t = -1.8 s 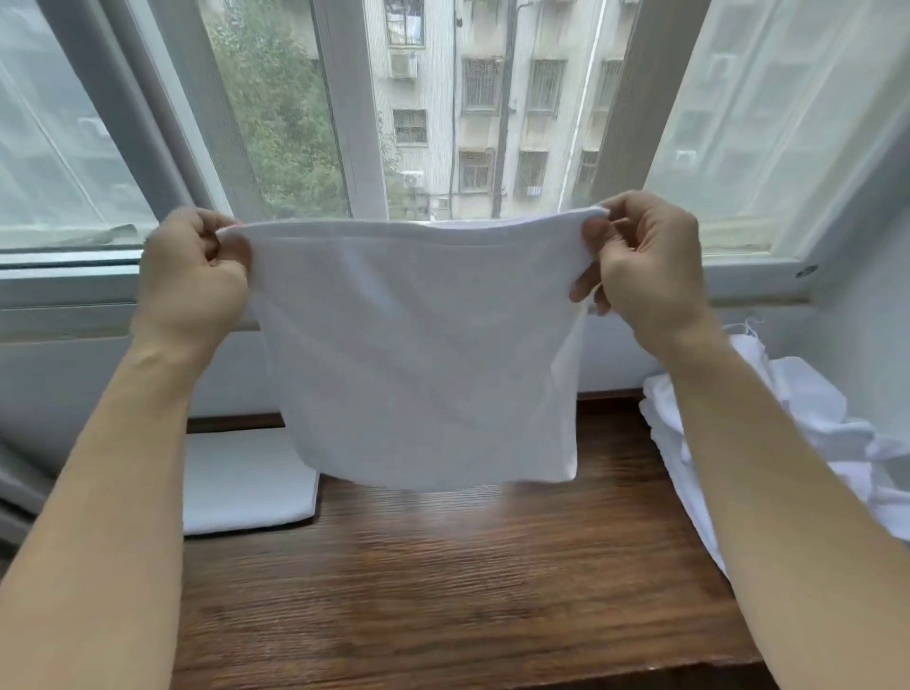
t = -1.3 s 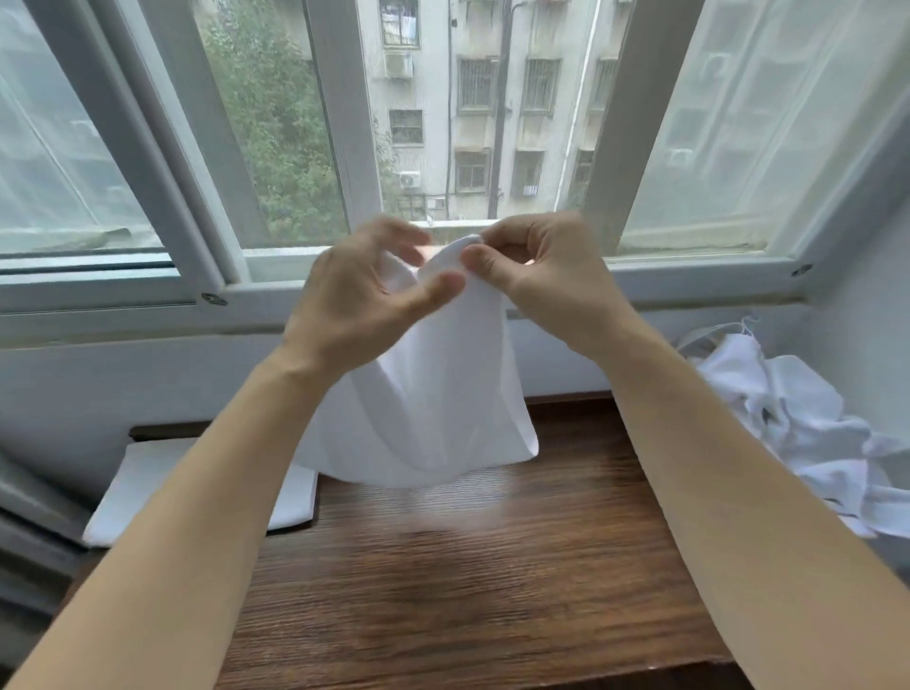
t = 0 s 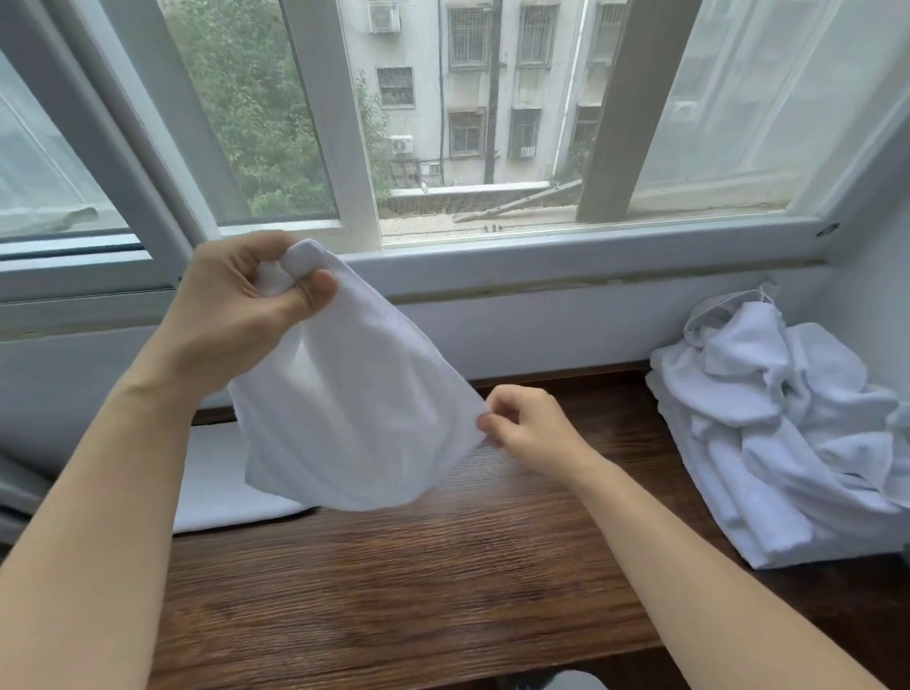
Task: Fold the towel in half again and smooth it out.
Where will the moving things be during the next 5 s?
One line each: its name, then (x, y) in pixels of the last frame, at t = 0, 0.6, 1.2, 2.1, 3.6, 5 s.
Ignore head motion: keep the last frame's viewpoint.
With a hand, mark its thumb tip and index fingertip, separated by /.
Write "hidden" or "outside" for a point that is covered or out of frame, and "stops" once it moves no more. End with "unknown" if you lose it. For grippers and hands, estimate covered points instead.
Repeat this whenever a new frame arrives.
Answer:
white hand towel: (355, 391) (375, 384) (414, 414) (448, 369) (460, 480) (457, 481)
left hand: (333, 273)/(327, 274) (374, 275)/(366, 295) (452, 321)/(438, 327) (325, 342)/(323, 355) (351, 439)/(348, 437) (430, 479)/(404, 439)
right hand: (482, 419)/(491, 428) (513, 350)/(505, 348) (431, 313)/(427, 330) (587, 267)/(581, 278) (550, 422)/(549, 424) (486, 465)/(492, 426)

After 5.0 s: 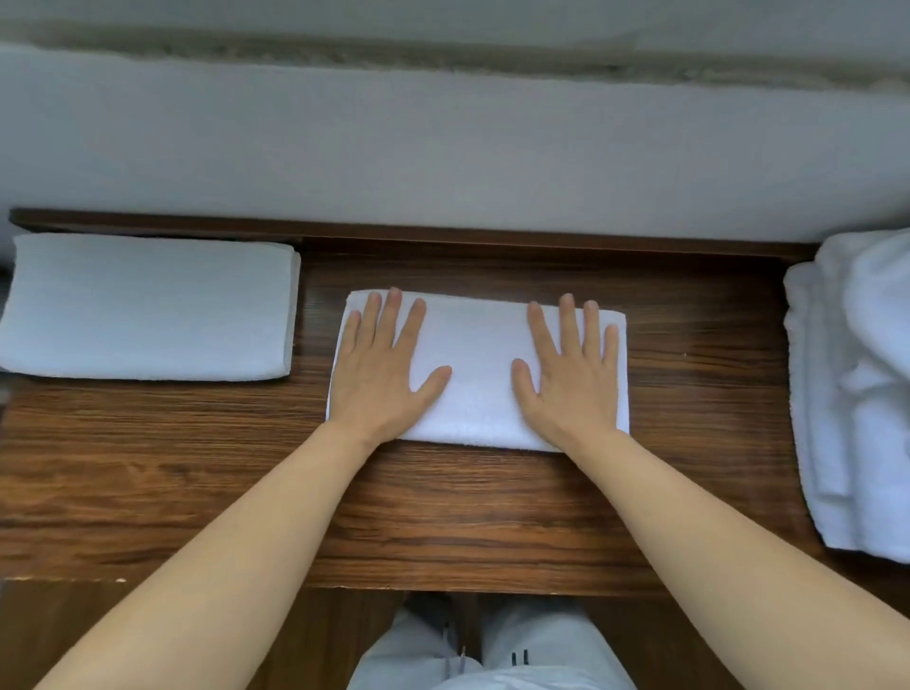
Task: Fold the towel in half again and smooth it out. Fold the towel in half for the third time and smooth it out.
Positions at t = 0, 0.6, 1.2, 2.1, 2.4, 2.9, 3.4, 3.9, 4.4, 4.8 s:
white hand towel: (478, 370) (478, 366) (484, 360) (233, 307) (221, 310) (234, 314) (224, 304) stops
left hand: (442, 365)/(414, 302) (382, 344)/(329, 346) (375, 311)/(359, 333) outside outside/(11, 280) (3, 238)/(10, 260) (123, 302)/(107, 256) (130, 300)/(51, 232) (183, 266)/(188, 243) (473, 177)/(481, 197)
right hand: (521, 360)/(541, 306) (584, 359)/(628, 364) (599, 328)/(615, 350) (296, 246)/(303, 262) (264, 252)/(284, 268) (280, 257)/(289, 286) (157, 285)/(181, 243) (192, 307)/(202, 249) (243, 281)/(242, 235) (503, 203)/(462, 157)

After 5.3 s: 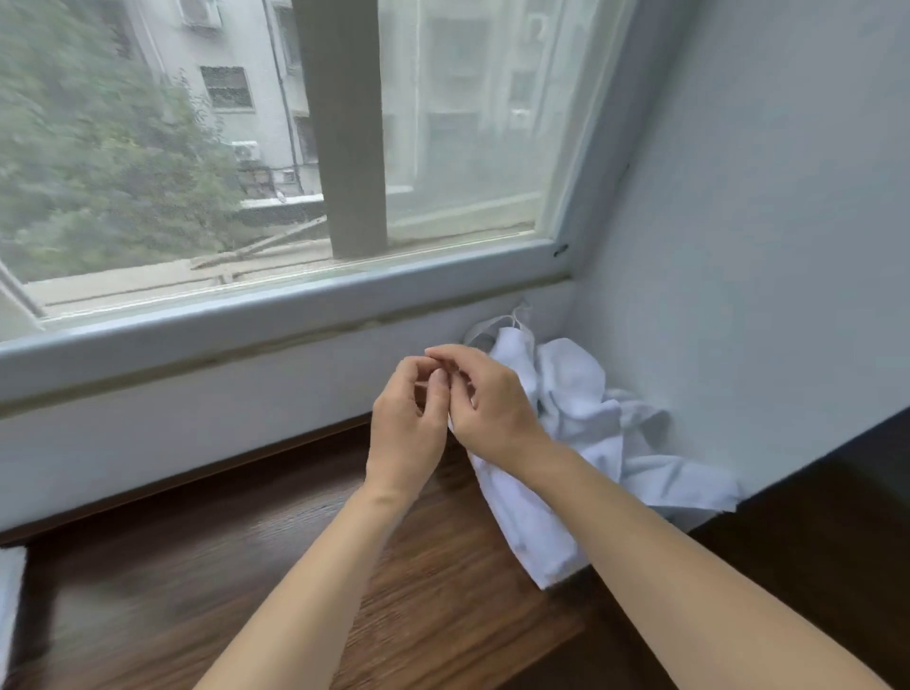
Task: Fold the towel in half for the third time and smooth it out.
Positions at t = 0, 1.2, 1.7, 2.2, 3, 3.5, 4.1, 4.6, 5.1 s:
white hand towel: (540, 377) (498, 207) (292, 387) (186, 464) (186, 465) (227, 487) (147, 452) (20, 277) (62, 457)
left hand: (441, 372)/(449, 373) (518, 144)/(521, 148) (221, 230)/(259, 236) outside outside outside outside unknown
right hand: (456, 376)/(433, 354) outside/(639, 58) (376, 197)/(379, 202) (149, 331)/(111, 308) outside outside (265, 299)/(215, 314) outside (177, 175)/(170, 265)

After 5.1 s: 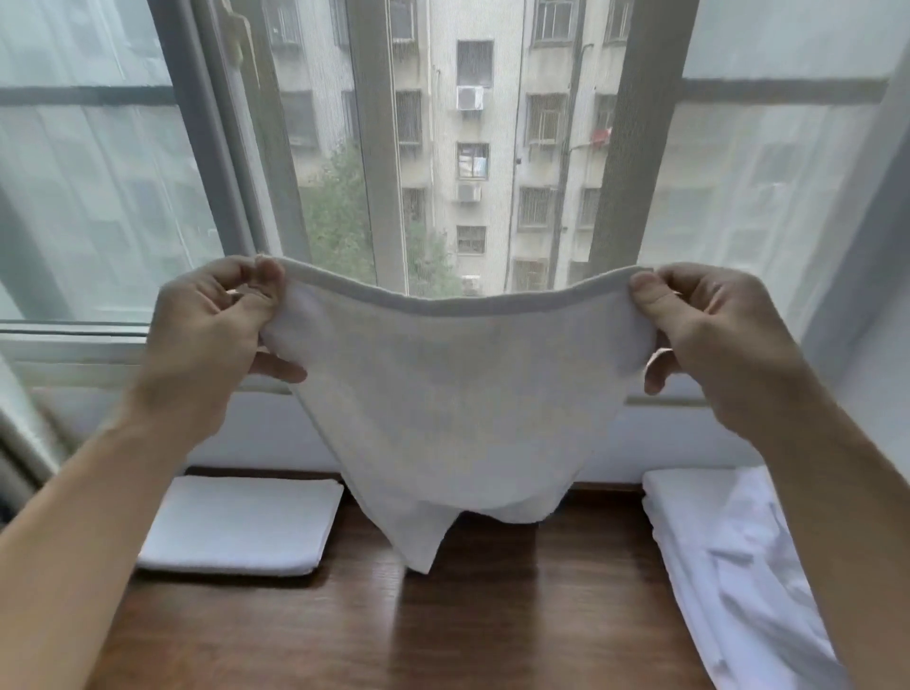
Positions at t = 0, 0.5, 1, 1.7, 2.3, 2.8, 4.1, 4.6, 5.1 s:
white hand towel: (458, 405) (453, 574) (461, 631) (460, 625) (457, 627) (459, 629) (481, 607) (487, 601) (489, 509)
left hand: (282, 259)/(297, 282) (366, 446)/(352, 476) (383, 560)/(375, 584) (405, 561)/(388, 568) (387, 550)/(392, 553) (399, 566)/(398, 576) (391, 574)/(393, 576) (383, 602)/(401, 600) (364, 499)/(387, 491)
right hand: (638, 272)/(618, 301) (570, 458)/(583, 477) (538, 563)/(539, 582) (529, 541)/(522, 550) (521, 559)/(517, 565) (539, 545)/(533, 551) (563, 541)/(555, 539) (559, 530)/(549, 529) (580, 452)/(572, 452)

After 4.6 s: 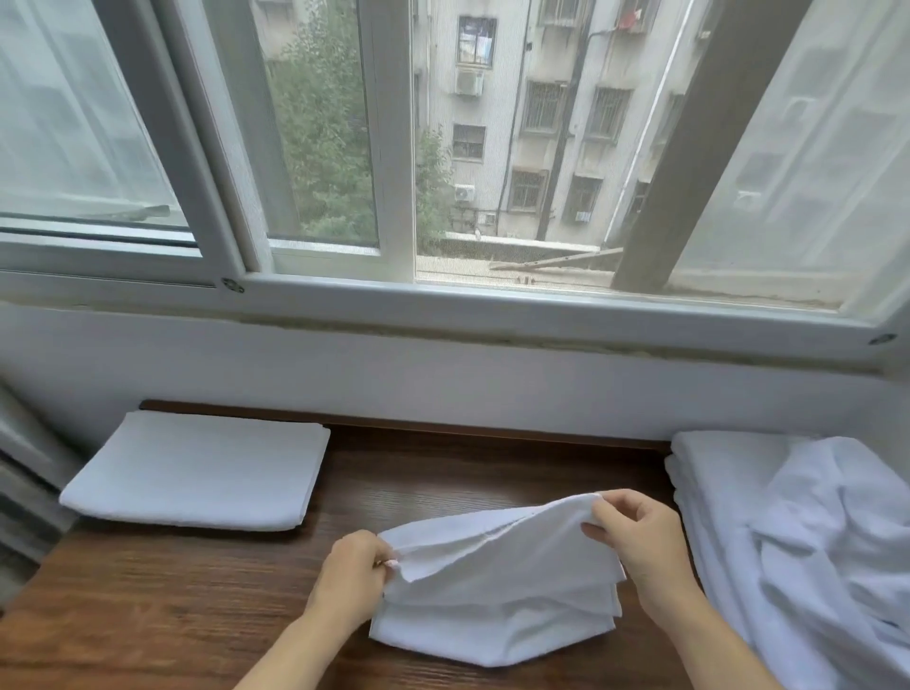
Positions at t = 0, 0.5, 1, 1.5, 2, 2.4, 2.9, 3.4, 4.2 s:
white hand towel: (502, 580) (520, 494) (518, 465) (521, 457) (486, 427) (480, 397) (467, 473) (459, 584) (459, 574)
left hand: (379, 570)/(399, 572) (357, 469)/(387, 463) (378, 441)/(380, 417) (364, 442)/(364, 420) (346, 368)/(352, 362) (350, 324)/(353, 325) (333, 459)/(346, 449) (332, 585)/(343, 564) (405, 524)/(403, 500)
right hand: (593, 508)/(582, 507) (640, 428)/(631, 428) (665, 360)/(659, 356) (657, 352)/(655, 348) (626, 330)/(628, 340) (613, 328)/(613, 328) (607, 473)/(598, 459) (583, 594)/(573, 591) (515, 532)/(519, 508)

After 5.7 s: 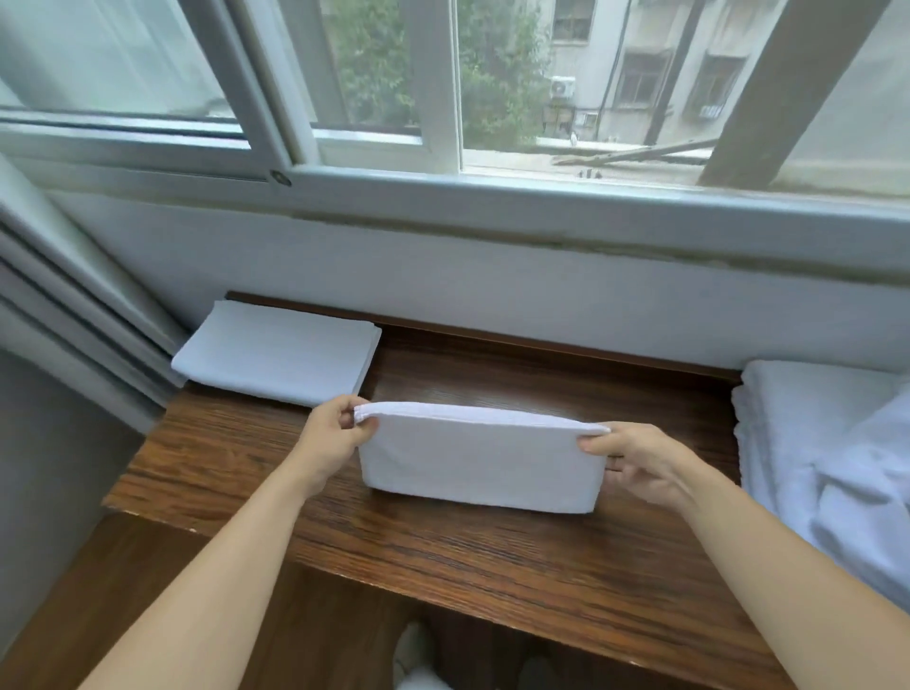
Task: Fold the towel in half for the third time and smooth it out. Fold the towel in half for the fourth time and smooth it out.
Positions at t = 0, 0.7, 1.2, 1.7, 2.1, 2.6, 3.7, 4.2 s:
white hand towel: (479, 458) (267, 362) (217, 338) (267, 347) stops
left hand: (375, 421)/(375, 415) (158, 346)/(154, 336) (143, 295)/(146, 290) (223, 311)/(208, 332) (207, 304)/(204, 313) (198, 293)/(197, 314) (267, 333)/(234, 301) (278, 336)/(266, 307)
right hand: (578, 452)/(575, 436) (381, 365)/(379, 341) (313, 327)/(316, 320) (350, 325)/(352, 339) (353, 333)/(348, 340) (346, 314)/(342, 337) (318, 365)/(343, 330) (288, 352)/(300, 324)

